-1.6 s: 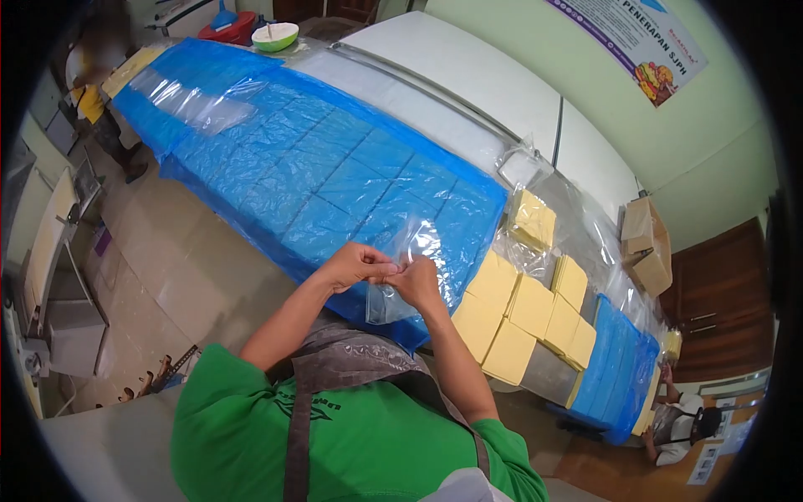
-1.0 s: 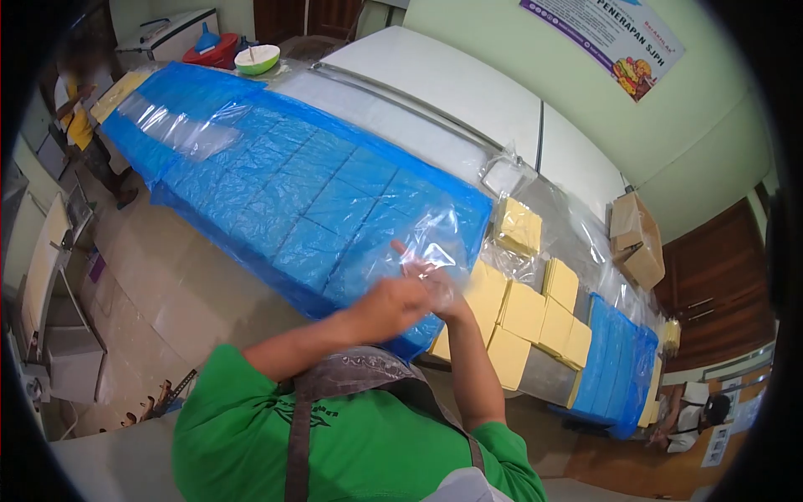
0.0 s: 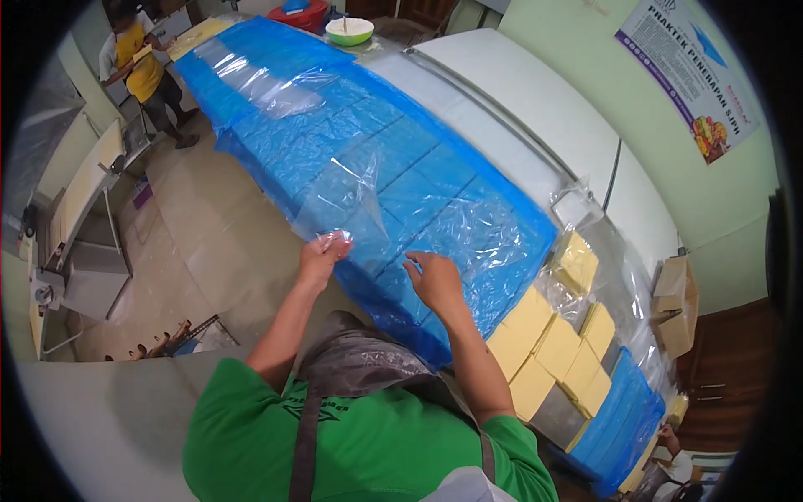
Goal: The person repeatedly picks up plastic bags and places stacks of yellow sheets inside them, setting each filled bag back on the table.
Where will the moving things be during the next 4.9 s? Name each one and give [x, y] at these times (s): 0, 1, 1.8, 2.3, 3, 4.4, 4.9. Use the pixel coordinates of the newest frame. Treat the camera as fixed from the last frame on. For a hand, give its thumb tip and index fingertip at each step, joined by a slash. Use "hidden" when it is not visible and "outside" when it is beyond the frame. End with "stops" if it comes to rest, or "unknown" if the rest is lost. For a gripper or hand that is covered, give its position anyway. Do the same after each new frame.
clear plastic bag: [343, 201] [441, 270] [449, 240] [489, 238] stops
stack of yellow sheets: [593, 392] [593, 392] [593, 392] [593, 392] [594, 391] [602, 416] [547, 404]
left hand: [344, 238]/[339, 233] [411, 268]/[415, 262] [506, 237]/[518, 225] [548, 302]/[581, 271] [567, 420]/[574, 401] [557, 427]/[559, 411] [555, 375]/[557, 377]
right hand: [404, 265]/[411, 253] [480, 282]/[482, 282] [553, 352]/[552, 340] [603, 394]/[610, 374] [602, 388]/[605, 369] [608, 414]/[608, 401] [567, 406]/[565, 391]

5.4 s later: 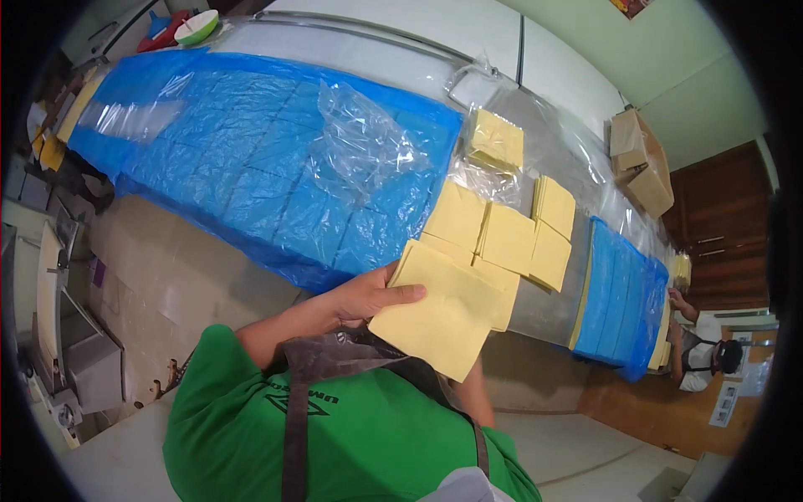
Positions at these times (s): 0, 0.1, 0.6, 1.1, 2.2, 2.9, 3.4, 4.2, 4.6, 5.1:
clear plastic bag: [361, 144] [361, 144] [361, 144] [361, 144] [439, 207] [474, 225] [450, 236] [497, 251] [433, 256] [436, 255]
stack of yellow sheets: [437, 310] [417, 296] [414, 295] [495, 284] [460, 242] [471, 239] [443, 235] [497, 223] [433, 236] [437, 235]
left hand: [422, 288]/[429, 267] [407, 281]/[417, 257] [415, 251]/[419, 232] [454, 152]/[454, 146] [486, 201]/[486, 190] [470, 312]/[475, 306] [495, 327]/[504, 318] [459, 296]/[473, 269] [414, 212]/[444, 202] [437, 223]/[466, 210]
right hand: [501, 281]/[459, 262] [477, 284]/[438, 260] [429, 310]/[424, 279] [502, 310]/[506, 273] [472, 251]/[456, 234] [474, 254]/[465, 246] [441, 263]/[447, 260] [497, 244]/[506, 224] [409, 261]/[407, 213] [411, 218]/[420, 175]

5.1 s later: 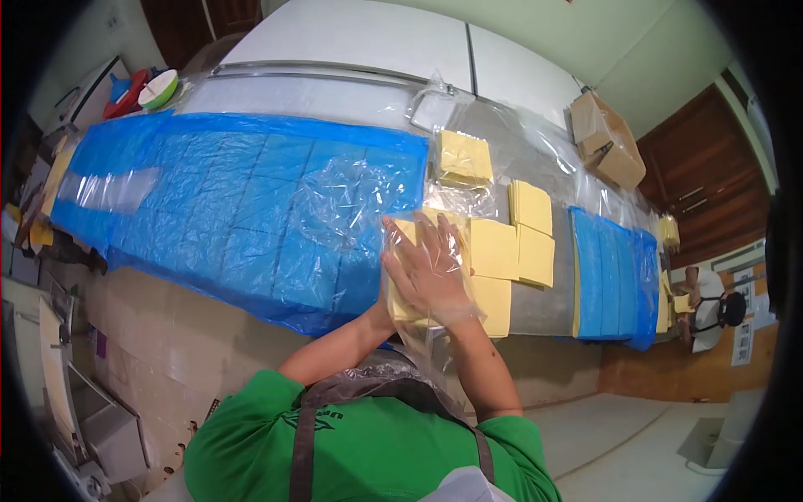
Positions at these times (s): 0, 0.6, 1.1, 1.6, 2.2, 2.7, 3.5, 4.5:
clear plastic bag: [427, 282] [466, 243] [482, 160] [465, 157] stops
stack of yellow sheets: [424, 266] [466, 232] [481, 152] [465, 150] stops
left hand: [422, 256]/[446, 237] [454, 193]/[494, 204] [479, 113]/[483, 126] [460, 163]/[446, 137] [527, 272]/[533, 258] [530, 278]/[532, 263] [528, 276]/[520, 272] [483, 222]/[519, 237]
right hand: [398, 257]/[398, 216] [501, 313]/[486, 303] [501, 133]/[495, 131] [483, 164]/[495, 141] [547, 249]/[550, 253] [543, 246]/[546, 255] [545, 250]/[539, 244] [552, 263]/[542, 244]

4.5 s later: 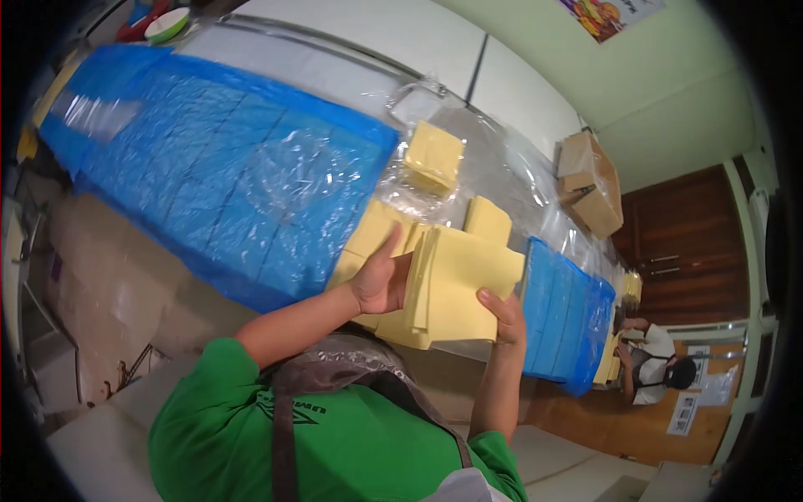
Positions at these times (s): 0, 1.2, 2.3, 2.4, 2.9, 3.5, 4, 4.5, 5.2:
clear plastic bag: [295, 172] [295, 172] [297, 239] [293, 241] [334, 248] [363, 276] [407, 295] [341, 312] [381, 326]
stack of yellow sheets: [462, 286] [300, 337] [343, 300] [328, 302] [343, 288] [351, 280] [387, 289] [319, 304] [384, 319]
left hand: [410, 227]/[451, 252] [299, 280]/[311, 263] [362, 219]/[347, 222] [357, 223]/[343, 224] [346, 306]/[338, 300] [377, 358]/[388, 351] [339, 268]/[356, 265] [343, 279]/[387, 285] [393, 295]/[427, 308]
right hand: [480, 289]/[477, 266] [337, 345]/[333, 311] [352, 309]/[367, 279] [336, 310]/[348, 282] [352, 299]/[348, 282] [355, 305]/[352, 290] [376, 300]/[404, 271] [311, 317]/[310, 276] [368, 303]/[404, 281]

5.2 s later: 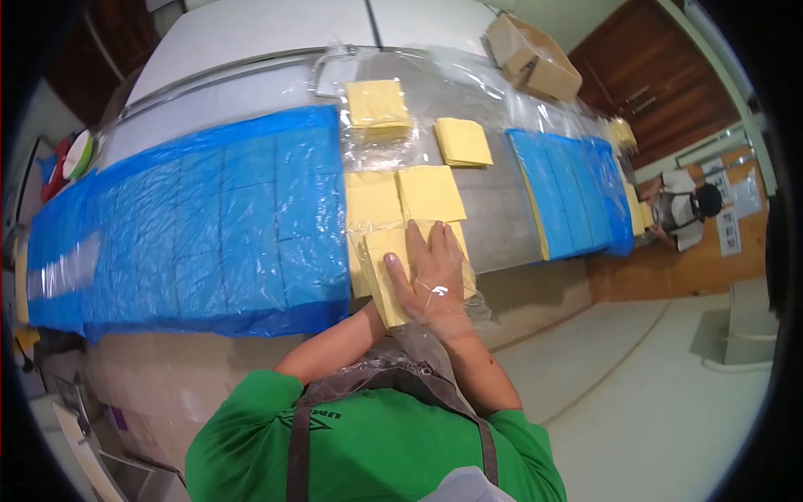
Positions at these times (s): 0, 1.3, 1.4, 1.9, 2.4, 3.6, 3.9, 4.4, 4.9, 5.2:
clear plastic bag: [417, 279] [510, 231] stops
stack of yellow sheets: [414, 270] [504, 221] stops
clear plastic bag: hidden hidden hidden hidden [334, 77] [327, 61] [266, 99] [267, 270] [240, 271] [225, 258]
clear plastic bag: hidden hidden hidden hidden [338, 85] [338, 67] [291, 103] [292, 250] [273, 242] [263, 222]
left hand: [411, 244]/[447, 239] [509, 268]/[498, 259] [508, 274]/[497, 264] [421, 238]/[409, 238] [341, 266]/[339, 265] [285, 314]/[286, 314] [275, 274]/[275, 265] [250, 292]/[240, 285] [242, 287]/[235, 282] [219, 290]/[222, 280]
right hand: [392, 263]/[412, 225] [543, 262]/[542, 232] [552, 243]/[552, 216] [439, 125]/[437, 123] [325, 83]/[329, 73] [330, 22]/[335, 23] [299, 60]/[299, 65] [299, 229]/[295, 240] [241, 296]/[244, 285] [222, 279]/[228, 273]

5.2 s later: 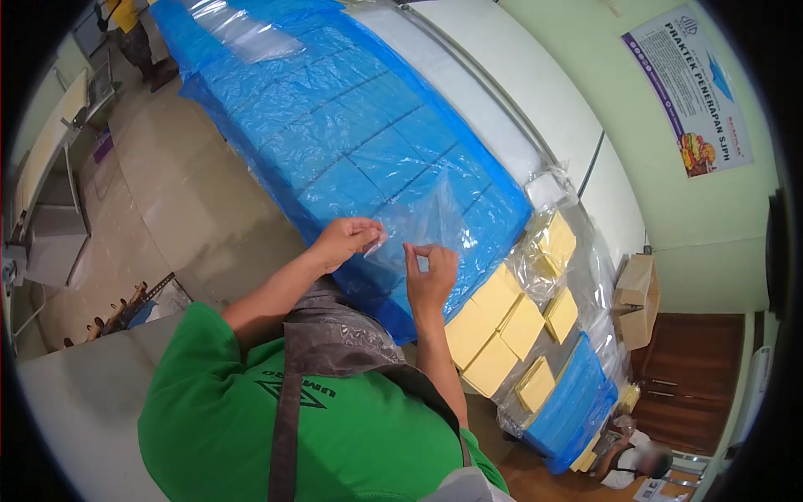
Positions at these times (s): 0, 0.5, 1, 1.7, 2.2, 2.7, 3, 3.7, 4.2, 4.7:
clear plastic bag: [420, 228] [378, 257] [400, 228] [417, 281] [445, 267] [432, 184] [422, 175] [420, 160] stops
clear plastic bag: [430, 222] [393, 245] [475, 197] [485, 202] [485, 202] [485, 202] [491, 218] [469, 264] [443, 268] [450, 276]
left hand: [379, 234]/[380, 227] [387, 225]/[389, 225] [370, 215]/[365, 216] [396, 245]/[386, 240] [457, 336]/[463, 330] [421, 129]/[423, 117] [420, 191]/[422, 150] [466, 231]/[438, 227] [450, 263]/[434, 257] [454, 271]/[447, 271]
right hand: [412, 242]/[421, 245] [389, 254]/[395, 239] [461, 213]/[482, 205] [434, 251]/[436, 249] [413, 253]/[421, 215] [498, 239]/[501, 227] [487, 246]/[490, 243] [451, 284]/[453, 270] [439, 281]/[452, 268] [443, 281]/[442, 269]

